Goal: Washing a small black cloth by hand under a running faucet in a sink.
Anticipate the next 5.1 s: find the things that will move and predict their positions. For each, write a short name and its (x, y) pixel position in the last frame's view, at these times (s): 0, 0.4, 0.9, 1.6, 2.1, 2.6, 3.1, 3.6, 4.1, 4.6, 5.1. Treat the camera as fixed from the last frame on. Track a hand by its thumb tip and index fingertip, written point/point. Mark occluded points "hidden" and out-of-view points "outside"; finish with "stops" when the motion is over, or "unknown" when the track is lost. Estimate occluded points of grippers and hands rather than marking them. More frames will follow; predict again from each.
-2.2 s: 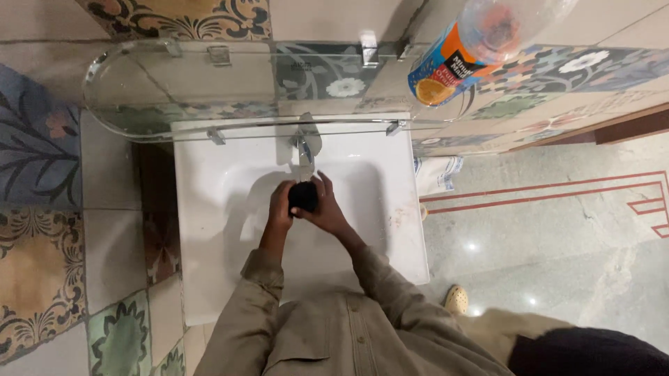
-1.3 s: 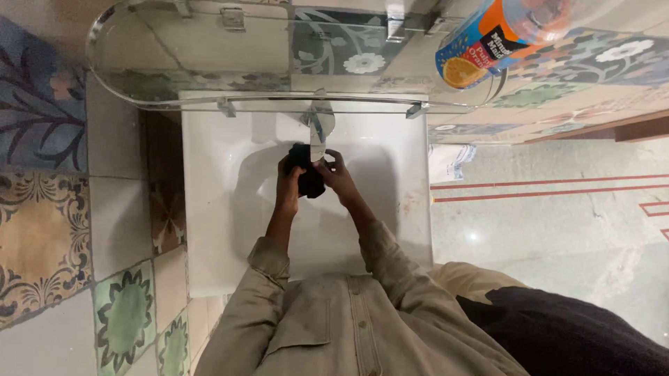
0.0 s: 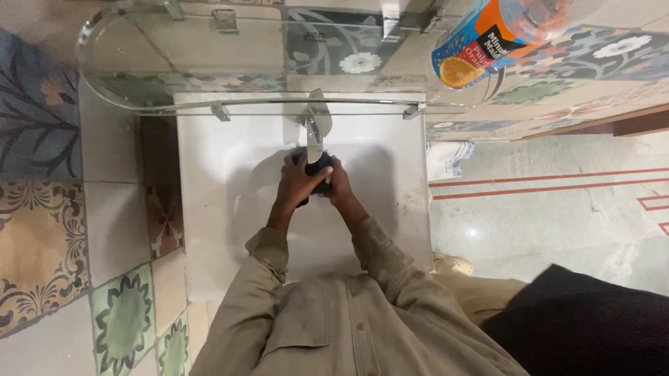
small black cloth: (317, 173) (310, 180) (312, 183) (301, 169) (307, 184) (306, 182) (302, 179) (301, 181) (306, 181) (305, 196) (304, 198)
left hand: (330, 170)/(311, 151) (308, 155)/(309, 157) (293, 160)/(301, 172) (280, 162)/(274, 160) (284, 168)/(294, 170) (291, 175)/(281, 163) (316, 217)/(302, 181) (315, 223)/(303, 184) (291, 187)/(290, 172) (295, 187)/(285, 179) (299, 183)/(295, 171)
right hand: (334, 156)/(318, 160) (326, 155)/(322, 151) (323, 153)/(313, 154) (327, 157)/(321, 155) (321, 151)/(310, 149) (328, 168)/(330, 163) (308, 218)/(306, 184) (303, 226)/(305, 185) (322, 209)/(315, 190) (314, 186)/(312, 173) (317, 179)/(312, 168)

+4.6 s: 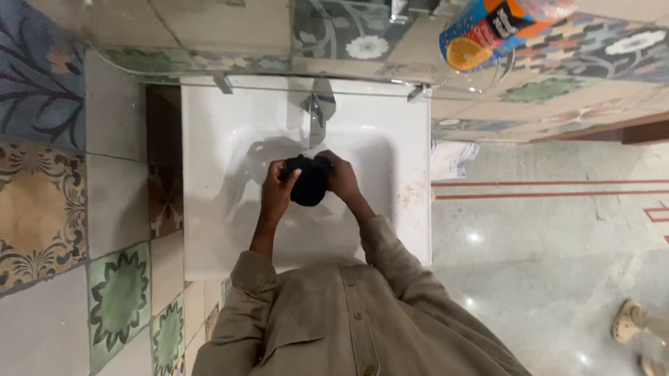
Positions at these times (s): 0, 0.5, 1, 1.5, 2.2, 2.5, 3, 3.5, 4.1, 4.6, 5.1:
small black cloth: (307, 180) (306, 181) (300, 191) (315, 179) (318, 183) (315, 187) (314, 185) (314, 187) (313, 187) (317, 184) (322, 186)
left hand: (298, 169)/(288, 162) (302, 167)/(299, 155) (291, 148)/(300, 159) (294, 131)/(317, 136) (302, 143)/(302, 141) (297, 142)/(290, 135) (293, 144)/(300, 141) (308, 156)/(307, 155) (302, 181)/(303, 155) (306, 177)/(296, 158) (329, 214)/(308, 184)
right hand: (317, 170)/(316, 156) (320, 163)/(316, 151) (320, 145)/(318, 148) (340, 149)/(333, 160) (333, 142)/(321, 156) (322, 142)/(331, 134) (329, 141)/(318, 141) (329, 147)/(326, 145) (322, 176)/(326, 175) (323, 211)/(329, 182) (331, 211)/(343, 181)

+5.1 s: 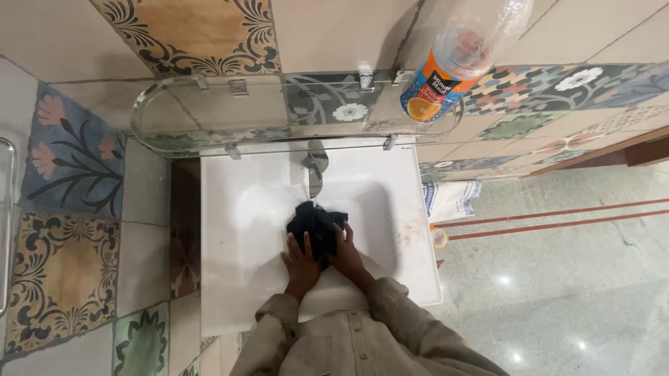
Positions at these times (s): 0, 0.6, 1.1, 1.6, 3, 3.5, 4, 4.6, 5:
left hand: (327, 256)/(304, 230) (327, 245)/(300, 223) (326, 242)/(299, 220) (316, 252)/(299, 225) (301, 204)/(302, 199) (285, 201)/(293, 200) (299, 184)/(301, 185) (305, 207)/(286, 198) (295, 194)/(298, 212)
right hand: (327, 253)/(336, 223) (333, 253)/(330, 234) (330, 246)/(329, 229) (321, 239)/(325, 225) (309, 204)/(311, 199) (302, 223)/(303, 211) (309, 199)/(306, 193) (333, 208)/(345, 194) (335, 195)/(321, 193)

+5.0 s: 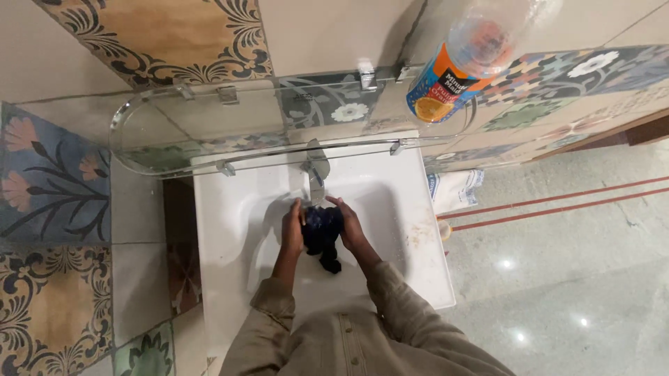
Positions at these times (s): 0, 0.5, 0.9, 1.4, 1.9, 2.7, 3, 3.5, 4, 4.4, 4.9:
small black cloth: (322, 231) (315, 231) (324, 233) (316, 222) (324, 234) (322, 234) (324, 237) (323, 229) (315, 253) stops
left hand: (298, 199)/(302, 217) (314, 233)/(293, 216) (306, 210)/(298, 207) (320, 212)/(309, 211) (324, 210)/(325, 214) (312, 217)/(307, 214) (319, 201)/(323, 206) (314, 218)/(301, 204) (305, 235)/(297, 231) (303, 237)/(301, 226) (300, 237)/(300, 231)
right hand: (340, 198)/(325, 196) (323, 241)/(330, 209) (338, 207)/(347, 202) (324, 217)/(324, 212) (327, 211)/(325, 201) (323, 220)/(339, 204) (324, 210)/(323, 208) (333, 206)/(335, 203) (318, 221)/(309, 214) (316, 227)/(318, 218) (307, 203)/(304, 202)

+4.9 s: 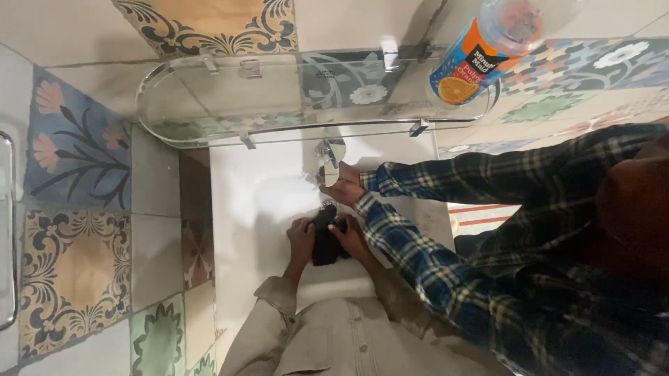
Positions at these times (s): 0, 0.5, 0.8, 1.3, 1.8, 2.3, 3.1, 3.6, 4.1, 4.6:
small black cloth: (326, 238) (326, 253) (324, 262) (324, 263) (321, 266) (325, 272) (328, 204) (324, 200) (336, 221) (335, 205)
left hand: (311, 222)/(311, 216) (313, 211)/(317, 224) (322, 234)/(318, 227) (317, 239)/(317, 235) (314, 239)/(314, 239) (317, 255)/(317, 250) (323, 175)/(321, 177) (310, 171)/(317, 176) (322, 193)/(329, 194) (325, 172)/(331, 177)
right hand: (320, 188)/(317, 187) (327, 220)/(328, 216) (326, 240)/(331, 235) (324, 239)/(328, 232) (321, 245)/(323, 238) (323, 247)/(328, 245) (338, 179)/(329, 180) (337, 174)/(327, 175) (352, 210)/(349, 210) (351, 186)/(338, 183)

